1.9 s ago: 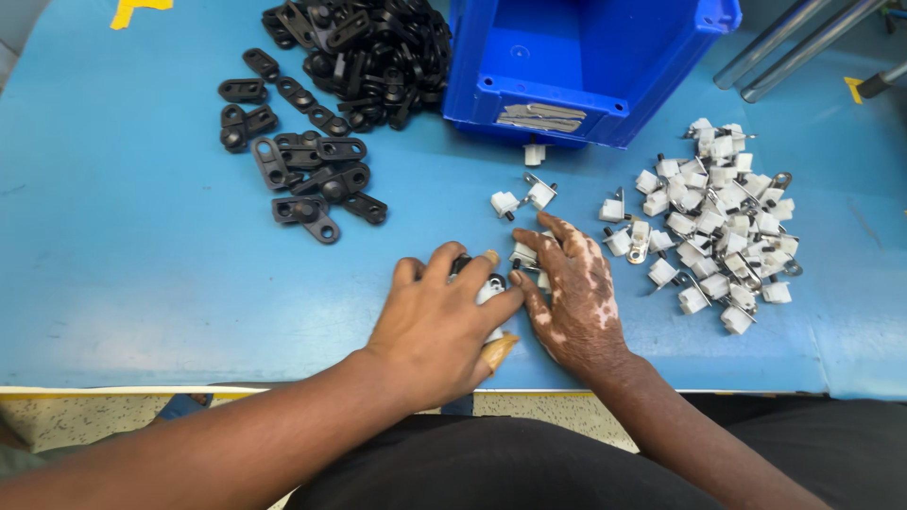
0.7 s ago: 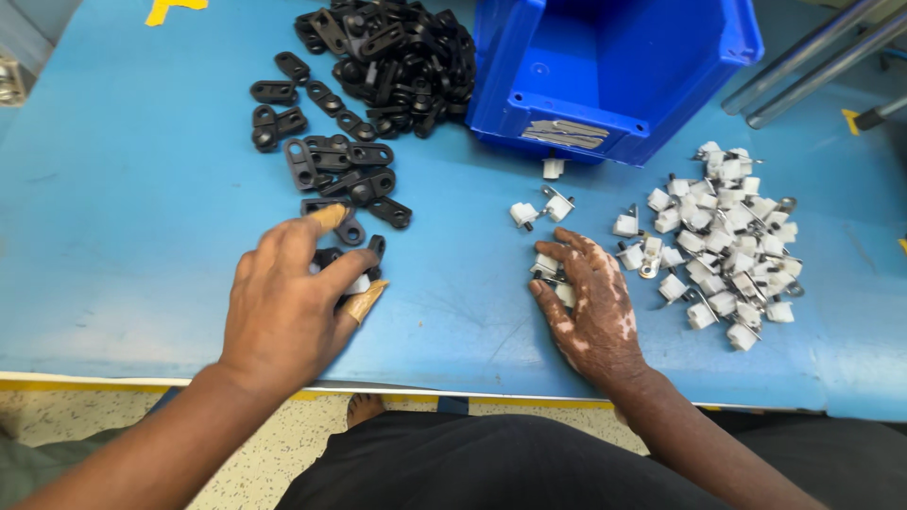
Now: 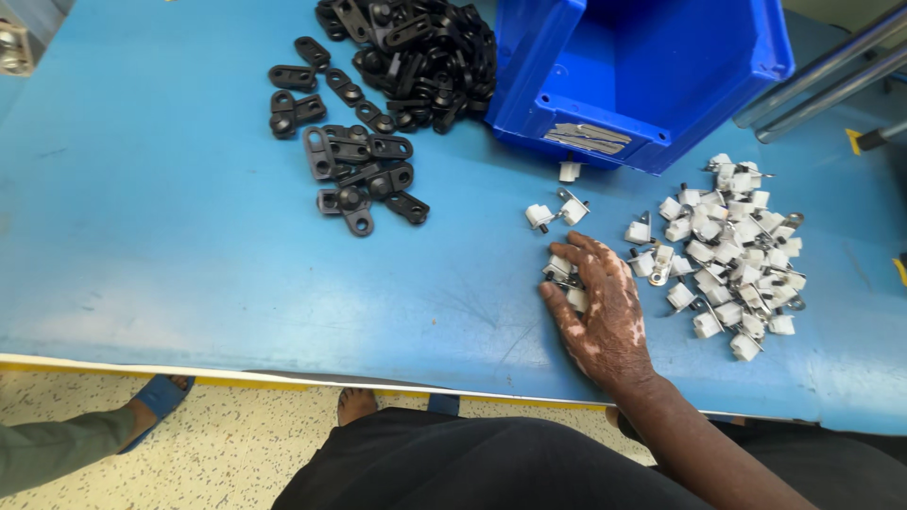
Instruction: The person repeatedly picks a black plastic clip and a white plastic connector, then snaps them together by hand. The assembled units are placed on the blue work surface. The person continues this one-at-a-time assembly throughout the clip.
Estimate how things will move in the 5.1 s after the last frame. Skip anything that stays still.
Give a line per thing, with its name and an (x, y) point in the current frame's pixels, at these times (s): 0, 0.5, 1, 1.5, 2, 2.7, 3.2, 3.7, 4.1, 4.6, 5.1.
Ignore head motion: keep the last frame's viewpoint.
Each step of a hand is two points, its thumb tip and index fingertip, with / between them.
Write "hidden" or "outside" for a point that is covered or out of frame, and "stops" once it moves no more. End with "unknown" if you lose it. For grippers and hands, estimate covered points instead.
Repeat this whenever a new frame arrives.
black plastic clip: (356, 215) (352, 218) (540, 215) (562, 232) (616, 267) (794, 244) (895, 174) (857, 69) outside (786, 72) (747, 80)
white plastic connector: (560, 268) (556, 280) (584, 208) (604, 213) (664, 218) (894, 209) outside outside (869, 44) (802, 109) (738, 129)
left hand: (176, 182)/(142, 148) (344, 229)/(329, 199) (515, 210)/(550, 193) (525, 188)/(556, 213) (605, 217)/(622, 207) (785, 203)/(803, 150) (850, 149)/(831, 114) (783, 66)/(788, 8) (782, 9)/outside (692, 87)/outside (642, 141)/(643, 75)
right hand: (546, 288)/(557, 251) (546, 291)/(552, 270) (565, 230)/(575, 191) (586, 244)/(613, 203) (642, 243)/(646, 205) (851, 243)/(895, 205) outside (885, 97)/(895, 77) (783, 65)/(835, 13) (713, 161)/(826, 104) (677, 162)/(772, 118)

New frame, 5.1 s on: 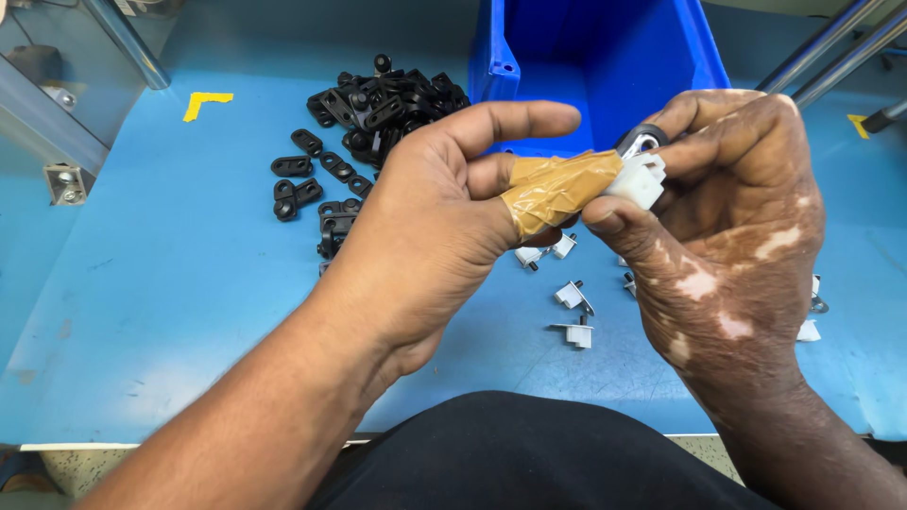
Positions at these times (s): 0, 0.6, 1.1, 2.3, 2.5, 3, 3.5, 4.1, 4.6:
black plastic clip: (635, 139) (561, 192) (492, 344) (517, 339) stops
white plastic connector: (636, 180) (568, 216) hidden (534, 339) stops
heap of black plastic clips: (385, 113) (385, 113) (418, 129) (425, 201) (420, 202) (408, 205) stops
black plastic clip: hidden hidden hidden hidden hidden hidden (487, 304) (518, 271) (500, 263)
white plastic connector: (529, 256) (529, 256) (529, 256) (529, 256) (529, 256) (531, 278) (611, 283) (599, 318) (443, 233)
left hand: (568, 195)/(568, 134) (506, 225)/(526, 160) (433, 144)/(407, 65) (490, 264)/(504, 230) (478, 273)/(489, 239) (453, 252)/(474, 232) (455, 305)/(463, 277) (487, 290)/(518, 287) (458, 264)/(486, 191)
right hand: (589, 216)/(672, 163) (539, 255)/(584, 215) (491, 364)/(498, 330) (552, 273)/(557, 260) (544, 290)/(551, 270) (547, 289)/(552, 286) (595, 292)/(572, 254) (568, 303)/(561, 263) (511, 252)/(524, 220)

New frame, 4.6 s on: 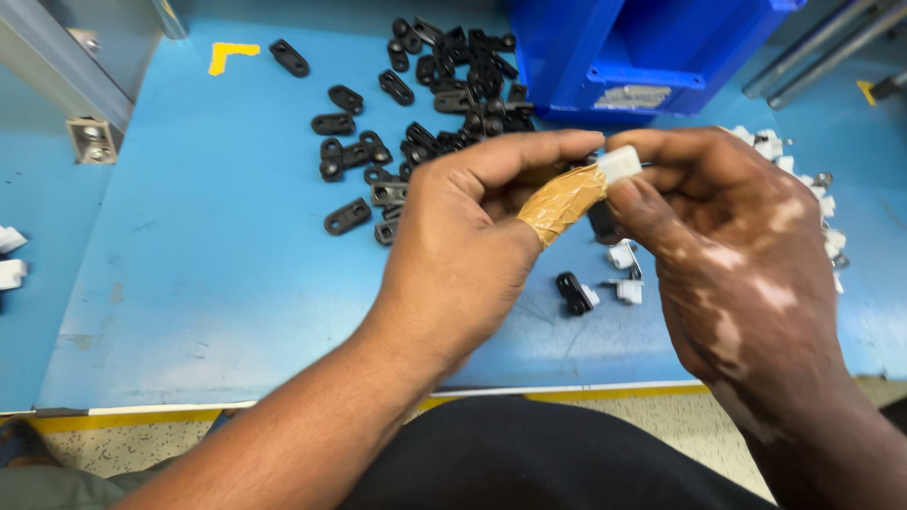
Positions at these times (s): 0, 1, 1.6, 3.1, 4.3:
black plastic clip: (601, 213) (750, 195) hidden (553, 327) (546, 336)
white plastic connector: (618, 166) (778, 144) (895, 140) (554, 343) (540, 349)
white plastic connector: (567, 204) (567, 204) (567, 204) (567, 204) (630, 199)
left hand: (564, 213)/(596, 138) (671, 183)/(692, 126) (735, 133)/(732, 77) (520, 252)/(511, 235) (532, 234)/(549, 207)
right hand: (611, 201)/(617, 171) (745, 178)/(773, 142) (809, 142)/(807, 130) (522, 360)/(514, 315) (626, 215)/(620, 184)

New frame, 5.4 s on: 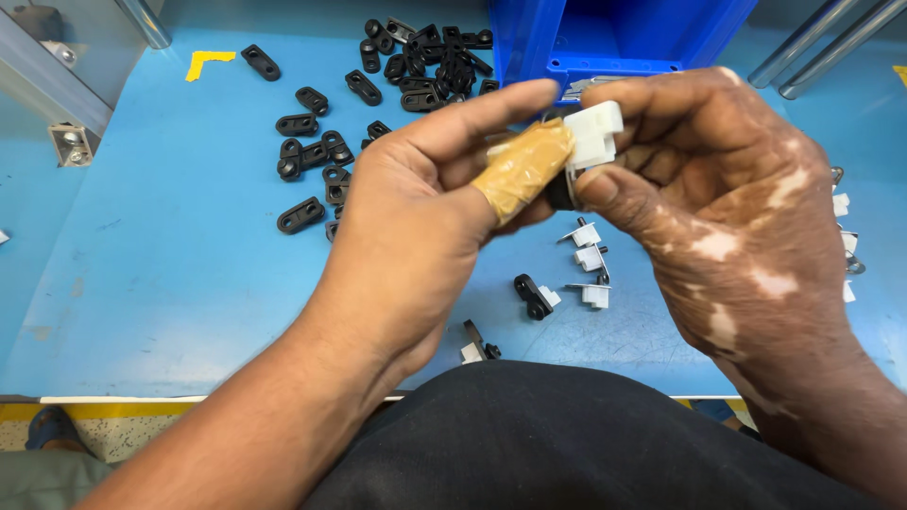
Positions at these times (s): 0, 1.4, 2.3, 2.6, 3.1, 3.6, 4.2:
black plastic clip: (560, 184) (627, 81) (585, 142) (568, 159) (609, 104) (497, 314) (495, 316)
white plastic connector: (592, 135) (712, 87) (623, 116) hidden hidden (490, 327) (486, 329)
white plastic connector: (585, 235) (585, 235) (585, 235) (585, 235) (585, 235) (585, 235) (591, 215)
left hand: (527, 180)/(552, 102) (554, 74)/(562, 2) (573, 73)/(599, 0) (586, 91)/(608, 25) (540, 174)/(566, 69) (413, 318)/(419, 296) (373, 304)/(384, 274)
right hand: (589, 183)/(606, 131) (664, 99)/(692, 68) (626, 139)/(670, 95) (591, 175)/(671, 101) (578, 206)/(654, 141) (515, 329)/(509, 287) (580, 232)/(597, 211)

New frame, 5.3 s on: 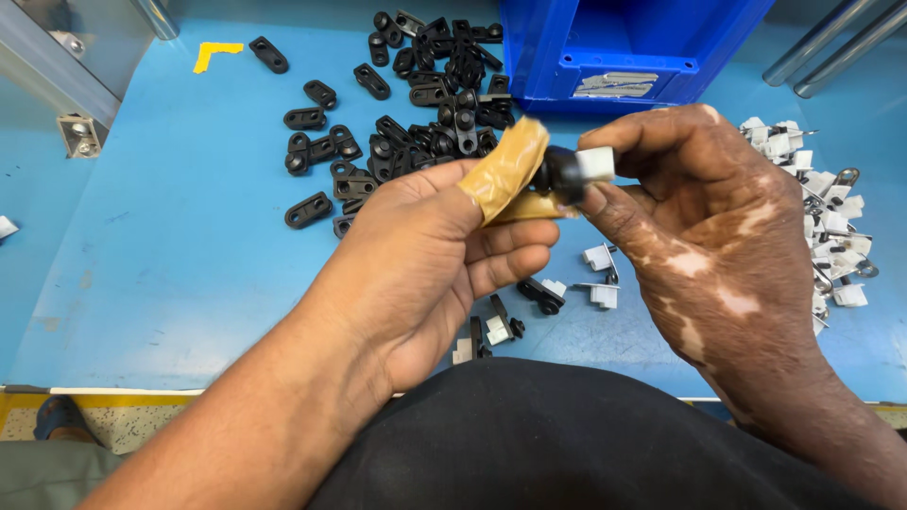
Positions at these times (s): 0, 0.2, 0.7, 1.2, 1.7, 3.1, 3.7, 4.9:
black plastic clip: (561, 173) (547, 141) (591, 125) (610, 184) hidden (682, 169) (568, 274) (540, 321)
white plastic connector: (595, 164) (591, 159) (633, 86) (679, 115) (753, 138) (654, 234) (580, 276) (539, 331)
white plastic connector: (604, 296) (604, 296) (604, 296) (604, 296) (604, 296) (604, 296) (604, 296) (668, 366)
left hand: (495, 180)/(533, 181) (509, 159)/(560, 168) (580, 149)/(597, 54) (598, 109)/(620, 30) (626, 149)/(617, 95) (566, 224)/(559, 103) (460, 247)/(466, 209) (468, 216)/(485, 179)
right hand: (586, 198)/(600, 150) (603, 182)/(604, 138) (636, 136)/(642, 87) (661, 159)/(726, 111) (673, 164)/(703, 132) (586, 257)/(663, 194) (556, 310)/(576, 271) (671, 322)/(641, 309)

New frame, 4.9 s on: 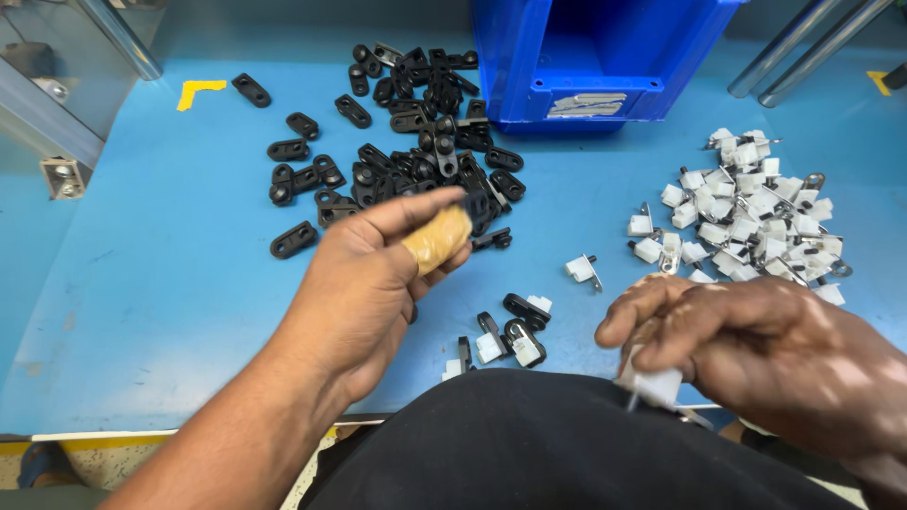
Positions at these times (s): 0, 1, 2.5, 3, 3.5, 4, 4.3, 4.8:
black plastic clip: (475, 213) (550, 174) (896, 158) (738, 163) (691, 136) (710, 131) (714, 104) (724, 53)
white plastic connector: (652, 377) (605, 189) outside (803, 137) (750, 104) (832, 65) (895, 88) (822, 61)
left hand: (449, 239)/(465, 202) (498, 208)/(552, 200) (898, 188)/outside (672, 190)/(686, 141) (631, 145)/(653, 85) (638, 125)/(663, 41) (705, 120)/(710, 39) (674, 75)/outside
right hand: (652, 333)/(623, 322) (612, 213)/(622, 165) outside (781, 176)/(831, 122) (721, 132)/(782, 85) (755, 90)/(784, 49) (824, 78)/(807, 79) (774, 96)/(780, 56)

